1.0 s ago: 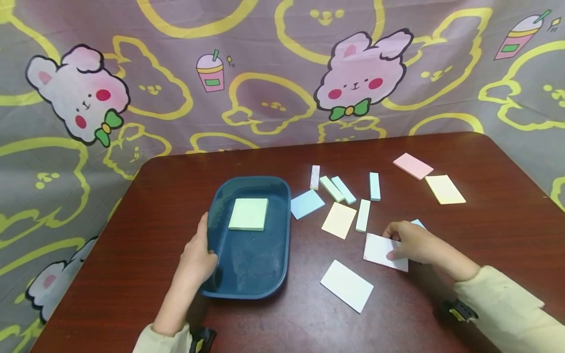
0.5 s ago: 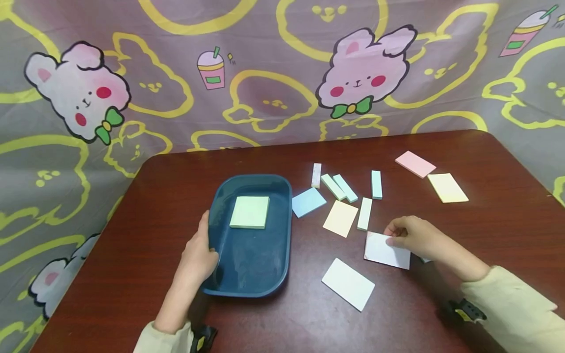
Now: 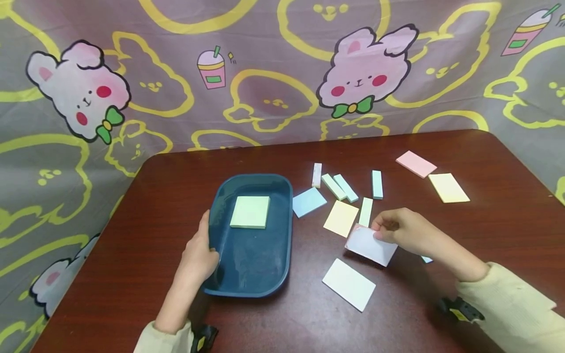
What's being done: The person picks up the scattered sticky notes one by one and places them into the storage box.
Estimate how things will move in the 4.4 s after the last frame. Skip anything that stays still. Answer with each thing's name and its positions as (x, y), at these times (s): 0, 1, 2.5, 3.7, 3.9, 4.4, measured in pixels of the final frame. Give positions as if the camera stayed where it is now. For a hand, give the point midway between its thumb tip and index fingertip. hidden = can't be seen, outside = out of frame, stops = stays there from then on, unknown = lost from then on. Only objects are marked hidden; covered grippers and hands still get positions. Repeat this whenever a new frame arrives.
pale lavender sticky note pad: (372, 245) (286, 230) (244, 250) (235, 248) stops
right hand: (373, 236) (290, 219) (252, 242) (246, 240) stops

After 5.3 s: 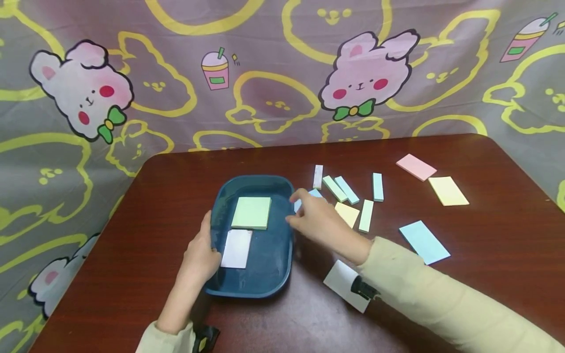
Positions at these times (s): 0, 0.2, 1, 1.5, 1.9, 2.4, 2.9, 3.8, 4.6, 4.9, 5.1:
light blue sticky note pad: (425, 242) (425, 242) (424, 244) (424, 244) (422, 245) (421, 244) (416, 244) (316, 220) (248, 238) (237, 244) (235, 244)
right hand: (289, 212) (324, 208) (422, 228) (425, 232) (423, 234) (420, 233) (415, 227) (326, 210) (254, 225) (245, 232) (242, 233)

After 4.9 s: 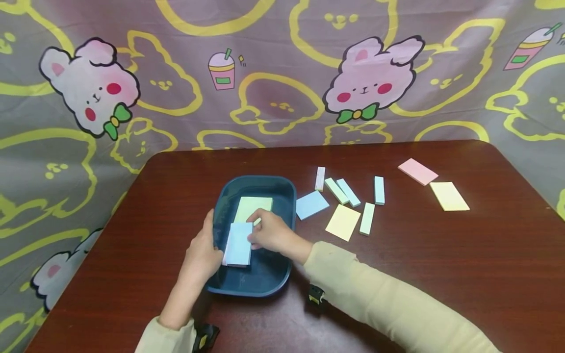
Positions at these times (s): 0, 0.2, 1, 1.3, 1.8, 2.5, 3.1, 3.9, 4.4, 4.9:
right hand: (247, 231) (244, 233) (244, 237) (245, 238) (245, 238) (242, 234) (281, 222) (339, 260) (346, 276) (346, 279)

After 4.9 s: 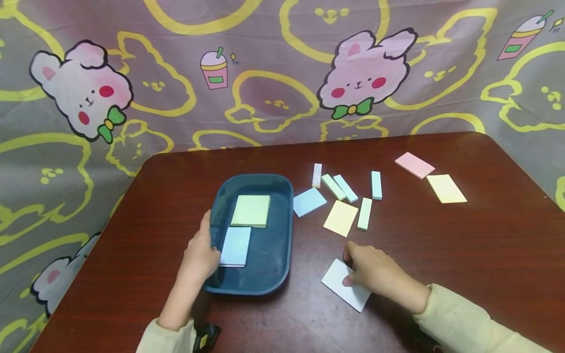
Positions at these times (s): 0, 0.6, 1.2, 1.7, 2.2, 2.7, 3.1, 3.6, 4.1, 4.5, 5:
white sticky note pad: (347, 285) (347, 287) (347, 284) (321, 255) (266, 238) (240, 241) (234, 243) stops
right hand: (344, 275) (347, 279) (345, 274) (327, 245) (274, 225) (249, 228) (246, 231) stops

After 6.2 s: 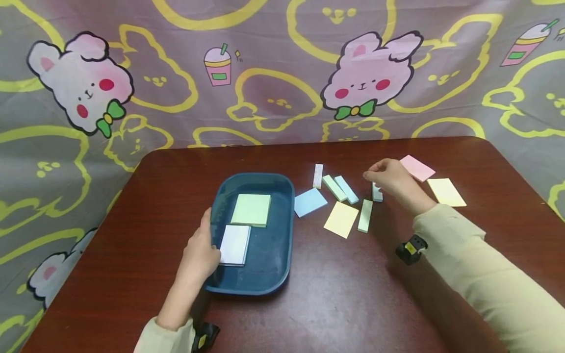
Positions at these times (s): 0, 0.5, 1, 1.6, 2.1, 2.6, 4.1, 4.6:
pale yellow sticky note pad: (447, 192) (447, 192) (446, 194) (446, 194) (446, 193) (440, 177) (273, 216) (251, 231)
right hand: (368, 175) (442, 184) (454, 196) (454, 199) (457, 193) (452, 175) (278, 205) (255, 223)

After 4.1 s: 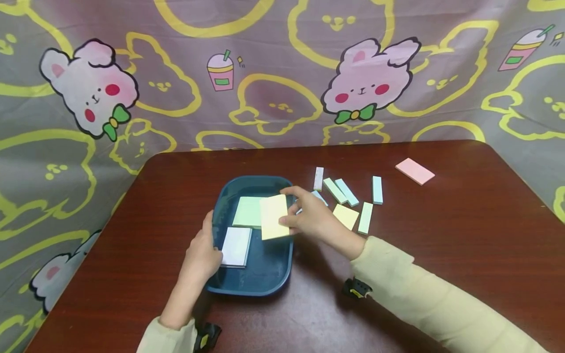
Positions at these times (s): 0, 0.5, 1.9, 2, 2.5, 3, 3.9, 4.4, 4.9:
pale yellow sticky note pad: (275, 217) (253, 232) (236, 244) stops
right hand: (280, 206) (256, 224) (243, 239) (242, 239) (242, 240) (241, 238) (246, 236) (276, 196) (357, 161)

